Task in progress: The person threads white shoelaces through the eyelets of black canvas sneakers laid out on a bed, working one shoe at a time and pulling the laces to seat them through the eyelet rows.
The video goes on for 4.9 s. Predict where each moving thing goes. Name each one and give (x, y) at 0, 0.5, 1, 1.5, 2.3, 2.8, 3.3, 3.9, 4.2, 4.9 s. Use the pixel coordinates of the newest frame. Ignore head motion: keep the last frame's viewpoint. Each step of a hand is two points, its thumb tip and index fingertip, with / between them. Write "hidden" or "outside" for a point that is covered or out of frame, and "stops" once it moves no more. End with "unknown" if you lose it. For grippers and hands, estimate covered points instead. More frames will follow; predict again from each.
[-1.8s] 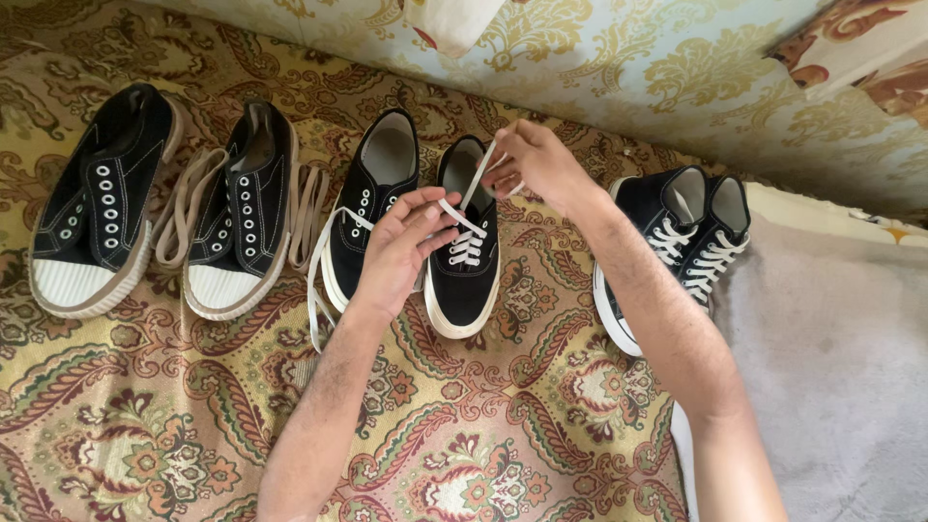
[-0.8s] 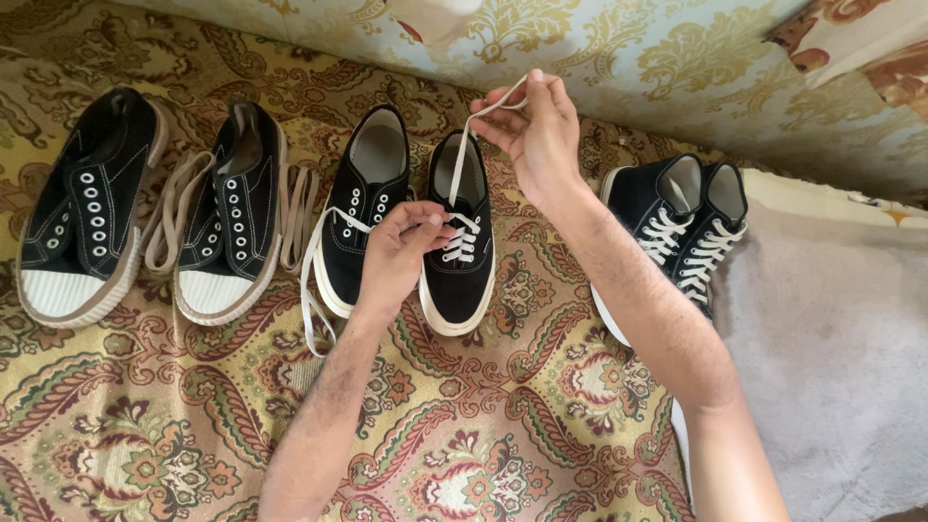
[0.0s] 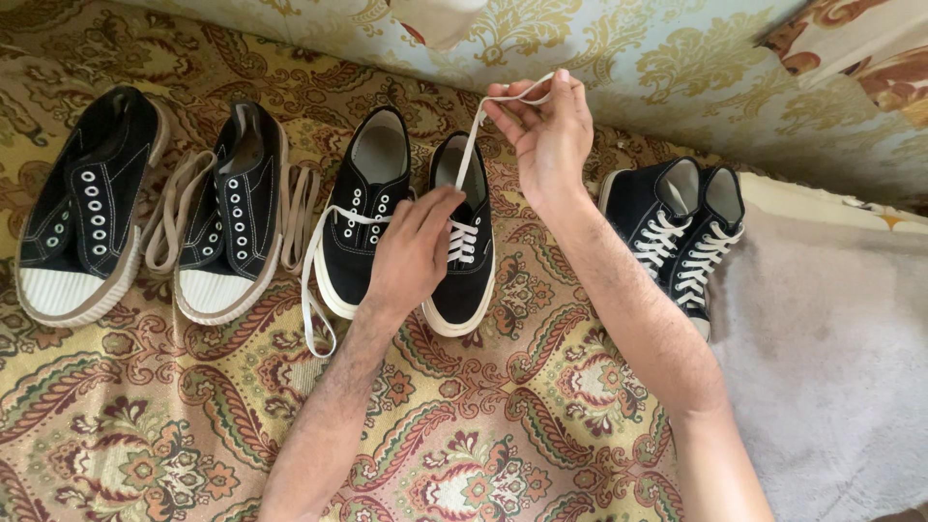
right hand: (565, 75)/(542, 91) (524, 74)/(512, 99) (468, 131)/(463, 138) (456, 184)/(451, 183) (483, 226)/(475, 213) (462, 182)/(454, 165) (464, 204)/(455, 203) (460, 200)/(456, 189) (468, 211)/(446, 202) (470, 213)/(458, 203)

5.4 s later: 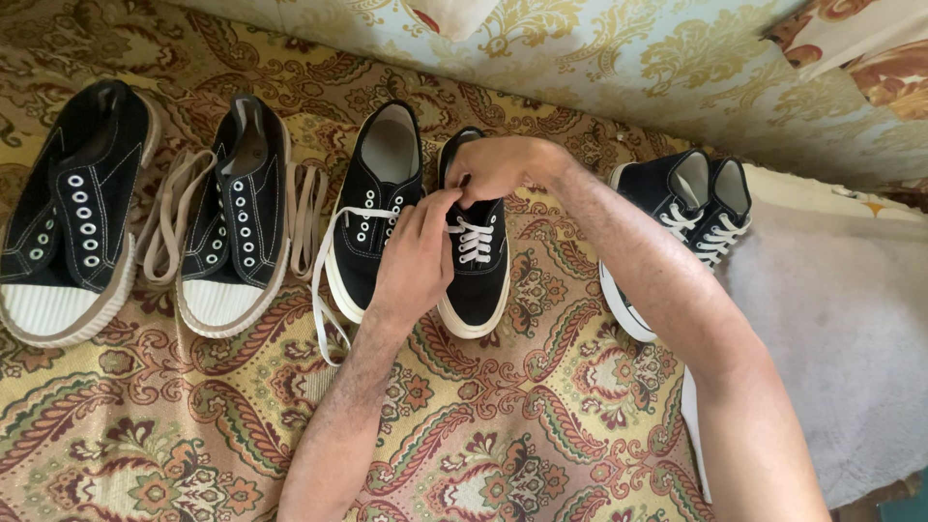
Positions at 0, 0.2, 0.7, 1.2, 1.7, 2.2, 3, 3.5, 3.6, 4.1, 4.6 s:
black low-top sneaker with cream sole: (473, 244) (473, 244) (473, 244) (474, 241) (473, 247) (489, 263) stops
white shoelace: (474, 239) (473, 239) (474, 240) (473, 240) (473, 240) (481, 246) (469, 299) (463, 340) (468, 354) (500, 450) outside
left hand: (440, 234)/(453, 190) (440, 234)/(453, 191) (442, 237)/(454, 197) (447, 241)/(451, 204) (428, 251)/(426, 231) (424, 252)/(428, 240) (468, 345)/(448, 338) (477, 407)/(455, 394) (478, 420)/(454, 409) outside outside
right hand: (468, 205)/(455, 199) (459, 198)/(452, 195) (459, 195)/(460, 195) (459, 191)/(453, 190) (479, 213)/(471, 206) (515, 255)/(503, 226) (492, 277)/(460, 255) (488, 317)/(448, 272) (487, 333)/(448, 290) (521, 436)/(482, 379) outside/(458, 479)

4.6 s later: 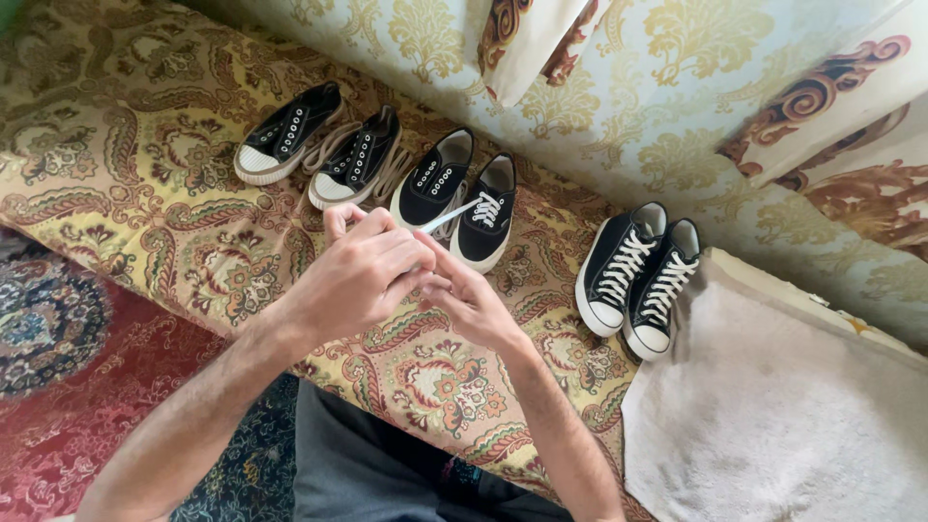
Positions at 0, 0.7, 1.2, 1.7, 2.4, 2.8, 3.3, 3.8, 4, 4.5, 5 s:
white shoelace: (442, 220) (438, 249) (425, 249) (443, 251) (550, 282) (570, 275) (535, 275) (515, 262) (528, 233) (502, 218) (497, 228)
left hand: (427, 278)/(421, 273) (385, 325)/(387, 310) (346, 323)/(363, 308) (378, 259)/(379, 218) (549, 272)/(558, 265) (539, 279)/(542, 273) (498, 287)/(498, 277) (496, 274)/(493, 271) (514, 239)/(512, 235) (506, 195)/(509, 190) (506, 202)/(512, 198)
right hand: (428, 289)/(422, 233) (427, 295)/(429, 243) (411, 298)/(405, 247) (426, 307)/(423, 248) (578, 299)/(575, 262) (632, 293)/(615, 278) (637, 270)/(613, 263) (610, 217)/(596, 212) (595, 200)/(582, 195) (534, 198)/(526, 206) (523, 220)/(517, 226)

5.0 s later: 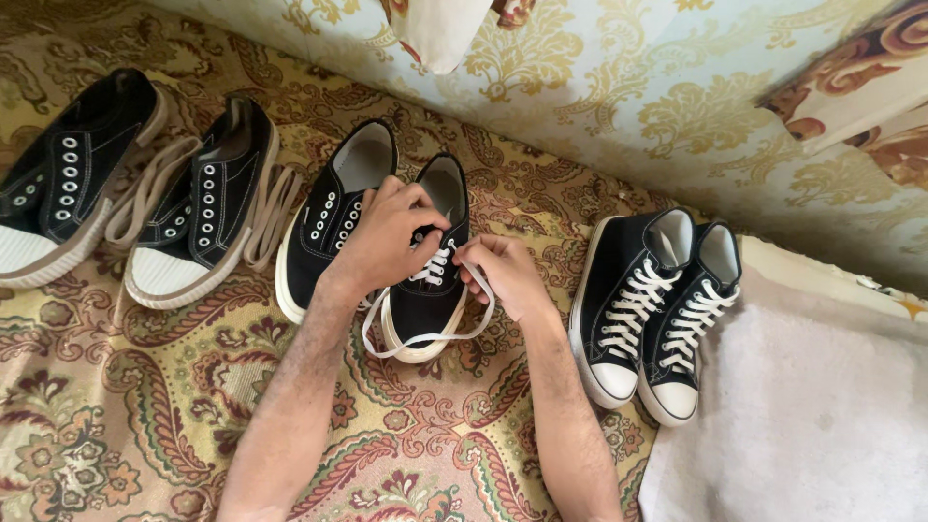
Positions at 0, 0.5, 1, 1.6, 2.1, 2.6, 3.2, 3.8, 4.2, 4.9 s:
white shoelace: (431, 271) (435, 270) (428, 259) (426, 257) (427, 255) (428, 260) (426, 251) (428, 247) (415, 244) (415, 243)
left hand: (436, 239)/(444, 230) (440, 232)/(443, 227) (395, 174)/(394, 170) (321, 153)/(332, 150) (377, 193)/(383, 188) (419, 238)/(403, 234) (329, 167)/(351, 182) (305, 167)/(317, 165) (310, 177)/(327, 182) (347, 210)/(350, 215)
right hand: (466, 253)/(460, 261) (462, 242)/(460, 262) (473, 259)/(462, 277) (509, 241)/(485, 239) (509, 240)/(479, 237) (497, 246)/(470, 241) (496, 239)/(473, 236) (484, 247)/(467, 238) (448, 237)/(445, 218) (427, 219)/(424, 208)

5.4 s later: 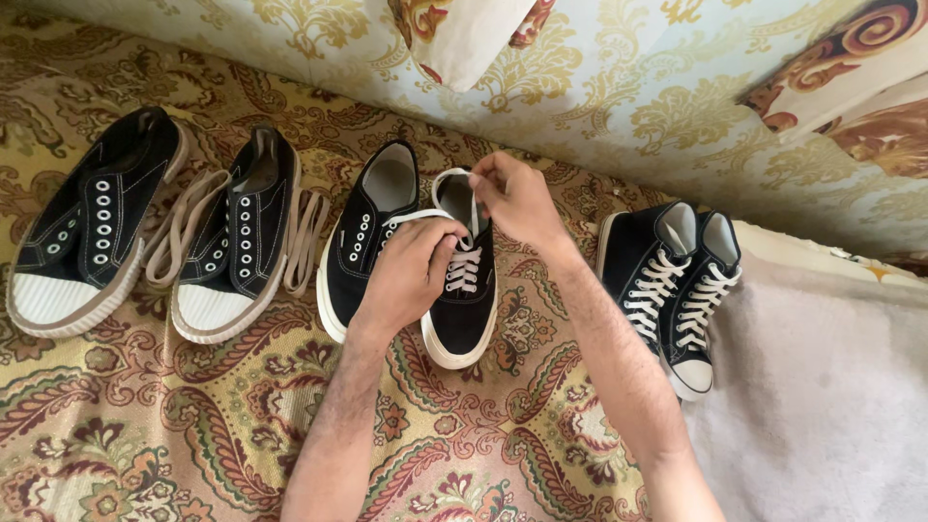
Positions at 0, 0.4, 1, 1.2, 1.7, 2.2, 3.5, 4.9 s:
white shoelace: (463, 252) (462, 254) (462, 257) (461, 259) (464, 260) (466, 267) stops
left hand: (452, 240)/(459, 231) (446, 244)/(457, 226) (446, 239)/(459, 219) (441, 235)/(456, 222) (444, 241)/(453, 212) (434, 248)/(452, 213) (437, 258)/(464, 235) (436, 253)/(457, 232)
right hand: (474, 180)/(475, 180) (490, 155)/(490, 162) (470, 207)/(454, 185) (477, 242)/(456, 211) (497, 190)/(492, 179) (474, 224)/(459, 220) (476, 249)/(461, 237) (459, 235)/(449, 224)

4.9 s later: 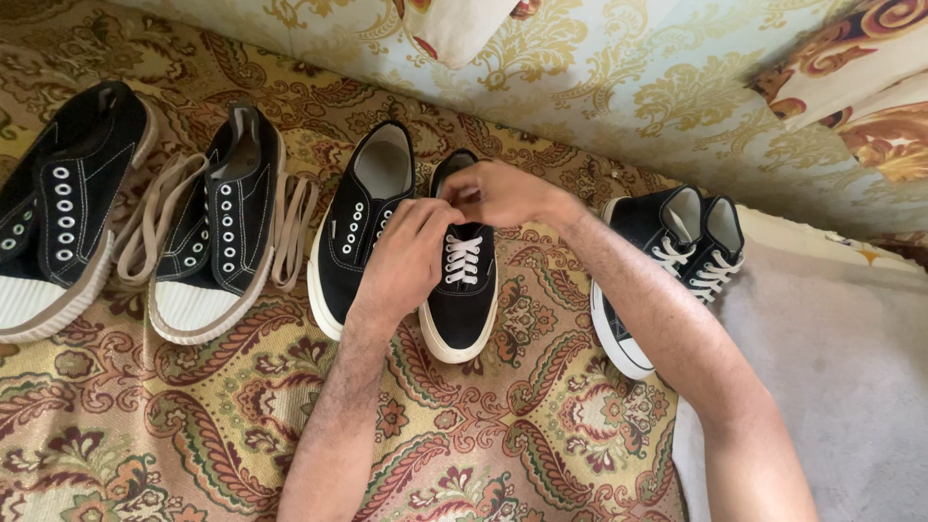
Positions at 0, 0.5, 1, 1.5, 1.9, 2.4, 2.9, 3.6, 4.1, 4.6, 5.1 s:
black low-top sneaker with cream sole: (460, 262) (460, 263) (461, 262) (462, 263) (464, 264) (467, 263) (469, 265) (509, 297) (562, 310) (568, 295) (568, 282)
white shoelace: (463, 260) (463, 260) (466, 259) (468, 262) (468, 262) (470, 260) (472, 261) (510, 298) (562, 309) (569, 292) (568, 277)
left hand: (432, 240)/(455, 217) (441, 234)/(453, 213) (451, 253)/(457, 226) (462, 251)/(457, 234) (455, 241)/(455, 230) (448, 237)/(458, 224) (455, 241)/(464, 228) (486, 292)/(483, 273) (565, 387)/(530, 313) (577, 387)/(547, 304) (568, 368)/(540, 293)
right hand: (455, 221)/(444, 209) (458, 226)/(449, 208) (466, 231)/(456, 215) (461, 231)/(448, 214) (463, 229)/(452, 217) (473, 224)/(461, 210) (473, 219)/(465, 209) (510, 256)/(496, 243) (568, 266)/(554, 256) (561, 243)/(548, 237) (574, 227)/(562, 225)

